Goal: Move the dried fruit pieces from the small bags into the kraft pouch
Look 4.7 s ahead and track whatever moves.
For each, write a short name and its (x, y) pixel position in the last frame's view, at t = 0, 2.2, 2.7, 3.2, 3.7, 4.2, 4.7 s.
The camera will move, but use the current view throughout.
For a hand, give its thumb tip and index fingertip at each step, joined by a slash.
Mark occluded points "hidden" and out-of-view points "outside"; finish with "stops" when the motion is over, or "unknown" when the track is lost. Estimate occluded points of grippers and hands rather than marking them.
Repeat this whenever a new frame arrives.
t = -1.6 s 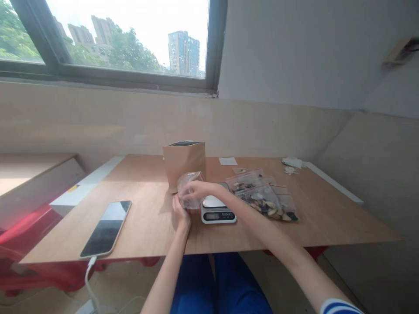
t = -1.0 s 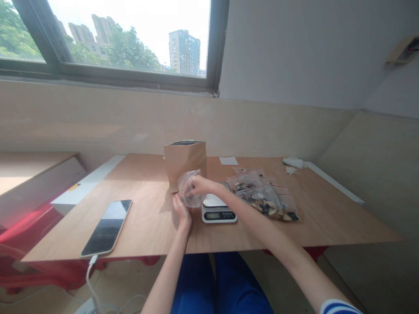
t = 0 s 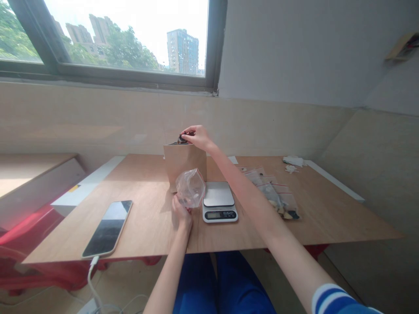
clear zip bag: (191, 188) (193, 191) (191, 190) (193, 190) (195, 194) (200, 199) (210, 205)
left hand: (177, 195)/(181, 198) (175, 193)/(184, 194) (176, 192)/(182, 196) (174, 194)/(182, 195) (175, 193)/(184, 194) (181, 191)/(188, 194) (193, 201)/(196, 197)
right hand: (182, 136)/(180, 136) (187, 202)/(186, 202) (198, 179)/(196, 176) (196, 141)/(192, 141) (192, 142)/(190, 143) (211, 179)/(209, 184) (222, 193)/(223, 186)

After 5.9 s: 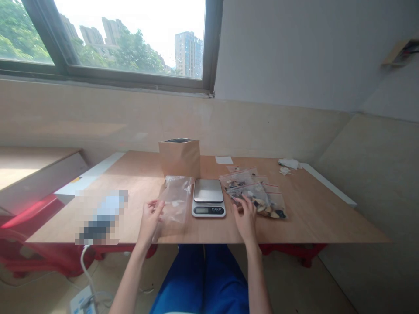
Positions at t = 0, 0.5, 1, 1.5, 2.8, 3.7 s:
clear zip bag: (247, 194) (248, 196) (258, 197) (211, 212) (214, 234) (196, 223)
left hand: (165, 201)/(159, 201) (181, 203)/(181, 195) (204, 204)/(206, 195) (199, 199)/(205, 214) (215, 216)/(208, 229) (196, 214)/(206, 215)
right hand: (235, 205)/(233, 200) (238, 209)/(239, 204) (260, 210)/(260, 209) (229, 213)/(226, 214) (213, 215)/(214, 226) (215, 213)/(214, 227)

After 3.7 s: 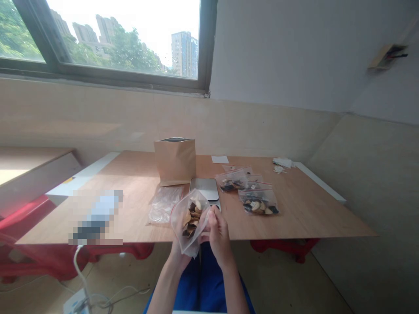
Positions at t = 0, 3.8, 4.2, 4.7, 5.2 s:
clear zip bag: (191, 220) hidden (167, 190) stops
handful of dried fruit pieces: (194, 211) (177, 137) hidden hidden hidden
handful of dried fruit pieces: (189, 227) hidden (169, 197) stops
right hand: (209, 210)/(208, 223) (176, 136)/(174, 136) (177, 140)/(174, 136) (173, 150)/(167, 152) (174, 207)/(164, 200)

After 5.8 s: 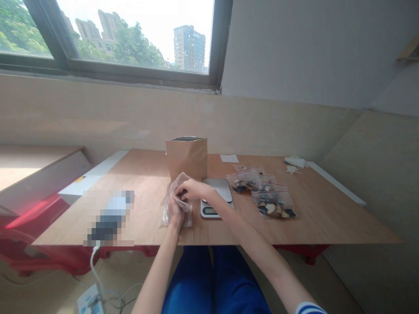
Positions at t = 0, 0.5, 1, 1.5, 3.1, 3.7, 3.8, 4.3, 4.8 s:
clear zip bag: (179, 191) (178, 192) (178, 190) (178, 190) hidden (179, 193) (178, 193) (179, 193) (197, 199)
handful of dried fruit pieces: (181, 193) (185, 173) (187, 132) (184, 139) hidden hidden hidden hidden hidden
small dried fruit piece: hidden hidden hidden hidden hidden (175, 184) (174, 142) hidden hidden
right hand: (184, 198)/(176, 199) (186, 175)/(180, 173) (189, 132)/(185, 127) (185, 140)/(182, 138) (181, 202)/(177, 200) (177, 185)/(173, 189) (179, 147)/(173, 146) (193, 136)/(188, 137) (201, 178)/(200, 181)

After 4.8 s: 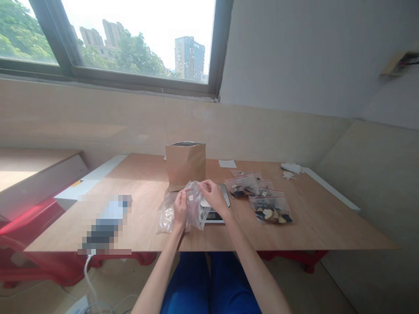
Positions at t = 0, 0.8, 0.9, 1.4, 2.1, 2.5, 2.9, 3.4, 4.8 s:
clear zip bag: (196, 203) (215, 202) (210, 205) (181, 213) stops
clear zip bag: (241, 187) (241, 187) (241, 187) (241, 187) (246, 186) (230, 192) (215, 207) (208, 207) (195, 199)
left hand: (185, 191)/(190, 191) (193, 187)/(189, 188) (186, 188)/(181, 189) (160, 200)/(162, 199) (188, 214)/(185, 204) (193, 205)/(194, 197) (209, 200)/(204, 210) (205, 200)/(207, 207) (179, 197)/(192, 194)
right hand: (200, 183)/(199, 186) (219, 190)/(218, 186) (205, 202)/(208, 195) (230, 195)/(225, 190) (242, 185)/(241, 181) (240, 185)/(233, 188) (223, 191)/(222, 192) (204, 204)/(208, 216) (193, 200)/(189, 200)

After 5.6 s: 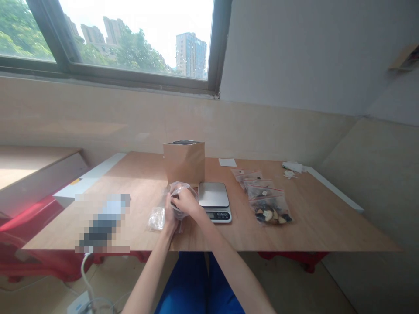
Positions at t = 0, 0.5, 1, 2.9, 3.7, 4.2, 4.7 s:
handful of dried fruit pieces: (175, 198) (177, 199) (179, 200) (177, 145) hidden hidden hidden
left hand: (173, 189)/(178, 187) (173, 193)/(176, 189) (171, 194)/(174, 196) (169, 197)/(172, 194) (169, 195)/(174, 194) (165, 192)/(174, 189) unknown
right hand: (172, 198)/(167, 197) (173, 204)/(170, 198) (176, 200)/(173, 201) (179, 145)/(178, 145) (177, 161)/(173, 164) (180, 209)/(175, 210) (178, 211)/(174, 206)

